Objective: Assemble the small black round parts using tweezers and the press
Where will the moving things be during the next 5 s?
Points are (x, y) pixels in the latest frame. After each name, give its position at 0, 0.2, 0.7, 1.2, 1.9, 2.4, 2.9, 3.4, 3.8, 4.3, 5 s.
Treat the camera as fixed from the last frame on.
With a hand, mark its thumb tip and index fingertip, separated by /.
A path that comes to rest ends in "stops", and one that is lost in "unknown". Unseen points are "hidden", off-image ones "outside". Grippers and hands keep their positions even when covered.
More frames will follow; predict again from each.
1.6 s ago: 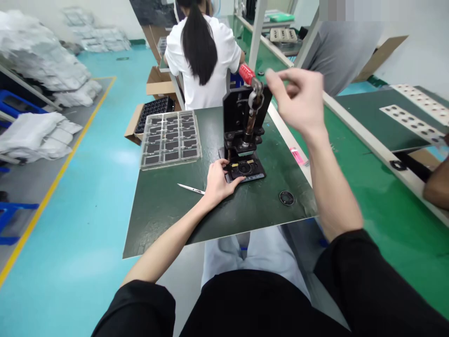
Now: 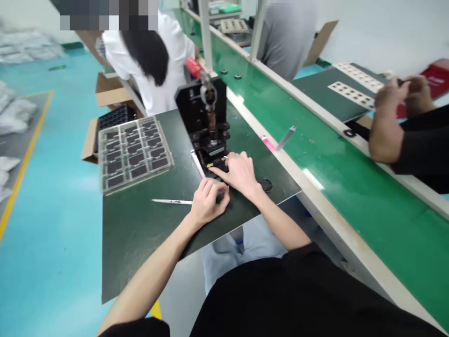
black round plastic part: (220, 165) (242, 163) (291, 157) (314, 143) (340, 126) stops
black round plastic part: (265, 185) (265, 185) (265, 185) (265, 185) (265, 185) (244, 201) (237, 204) (237, 204) (236, 202) (235, 201) (232, 201)
thin metal pin tool: hidden hidden hidden hidden (324, 174) (261, 182) (220, 161) (219, 159) (230, 165) (238, 190) (234, 193)
left hand: (225, 189)/(227, 192) (226, 190)/(230, 191) (232, 192)/(235, 193) (232, 195)/(236, 195) (267, 194)/(259, 178) (252, 208)/(250, 197) (243, 211)/(241, 199) (243, 210)/(240, 199) (242, 211)/(235, 196) (245, 211)/(232, 192) (242, 209)/(230, 195)
right hand: (209, 168)/(225, 165) (212, 164)/(225, 160) (289, 161)/(285, 162) unknown

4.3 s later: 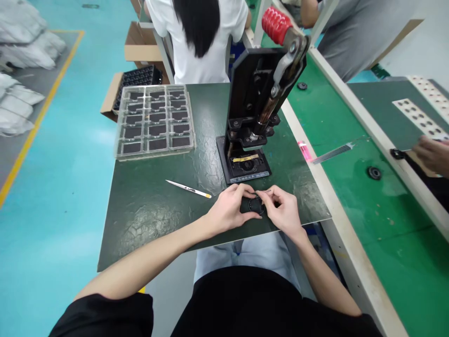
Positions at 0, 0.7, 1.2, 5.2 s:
thin metal pin tool: (261, 195) (257, 198) (278, 187) (355, 194)
right hand: (258, 192)/(264, 203) (258, 195)/(262, 207) (279, 197)/(277, 177) (353, 196)/(342, 200)

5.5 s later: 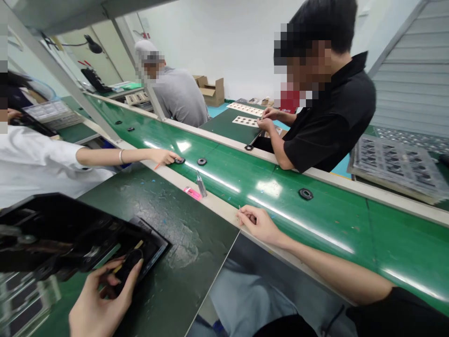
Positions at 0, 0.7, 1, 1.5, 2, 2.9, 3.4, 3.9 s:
red-handled press lever: hidden outside outside (86, 267) (93, 259) hidden hidden hidden
thin metal pin tool: (241, 211) (248, 212) (249, 214) (249, 215) stops
left hand: (143, 261)/(122, 264) outside (4, 188)/(19, 199) (80, 285)/(80, 273) (76, 281)/(91, 265) unknown
right hand: (237, 214)/(239, 221) (245, 216)/(245, 212) (246, 218)/(244, 215) (246, 218)/(245, 217) (246, 220)/(245, 218) stops

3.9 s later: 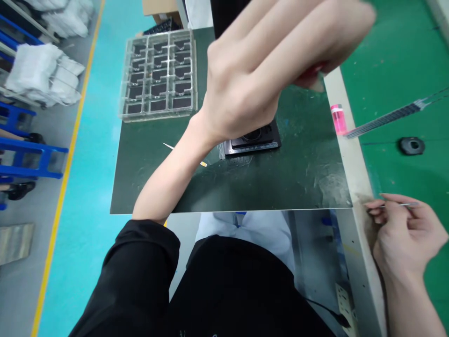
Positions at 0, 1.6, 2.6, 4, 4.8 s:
black round plastic part: (251, 136) (251, 136) (282, 184) (271, 158) (271, 169)
black round plastic part: (411, 146) (421, 179) (319, 175) (275, 194) (275, 194)
thin metal pin tool: (398, 205) hidden hidden (287, 183) hidden
right hand: (382, 204)/(382, 198) (394, 182)/(404, 177) (302, 164)/(298, 163) (257, 169)/(270, 151) (252, 179)/(263, 157)

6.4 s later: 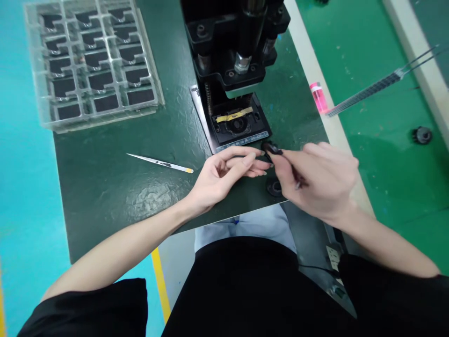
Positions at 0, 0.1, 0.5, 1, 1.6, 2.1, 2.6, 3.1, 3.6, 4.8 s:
black round plastic part: (271, 150) (274, 150) (267, 159) (269, 163) (290, 156) (416, 156) outside outside (444, 99) (444, 99)
black round plastic part: (274, 187) (274, 187) (274, 187) (274, 187) (274, 187) (274, 178) (274, 169) (279, 170) (248, 171) (248, 176)
black round plastic part: (333, 17) (333, 17) (333, 17) (333, 17) (333, 17) (333, 17) (333, 17) (333, 17) hidden (276, 161)
left hand: (259, 158)/(261, 156) (262, 161)/(259, 155) (267, 167)/(259, 161) (269, 170)/(260, 164) (266, 187)/(276, 168) (270, 202)/(300, 191) (263, 190)/(285, 181) (270, 181)/(284, 174) (252, 173)/(256, 159) (252, 179)/(258, 168)
right hand: (269, 157)/(270, 165) (284, 145)/(277, 166) (283, 153)/(291, 186) (287, 158)/(273, 184) (309, 156)/(292, 167) (419, 159)/(408, 158) outside/(447, 99) (419, 81)/(409, 82) unknown

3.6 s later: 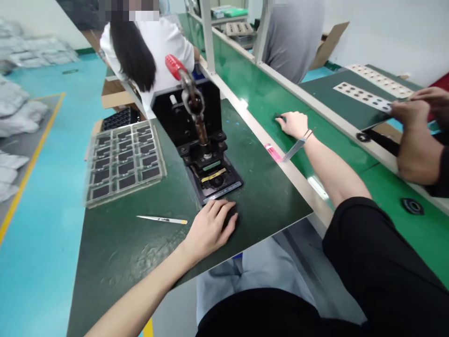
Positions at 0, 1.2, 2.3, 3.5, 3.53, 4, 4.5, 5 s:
thin metal pin tool: hidden hidden (229, 179) (220, 176) (220, 174) (238, 205) (239, 205) (235, 207)
left hand: (235, 217)/(236, 205) (236, 222)/(238, 212) (239, 226)/(232, 212) (237, 223)/(227, 213) (237, 223)/(227, 213) (237, 223)/(224, 217) stops

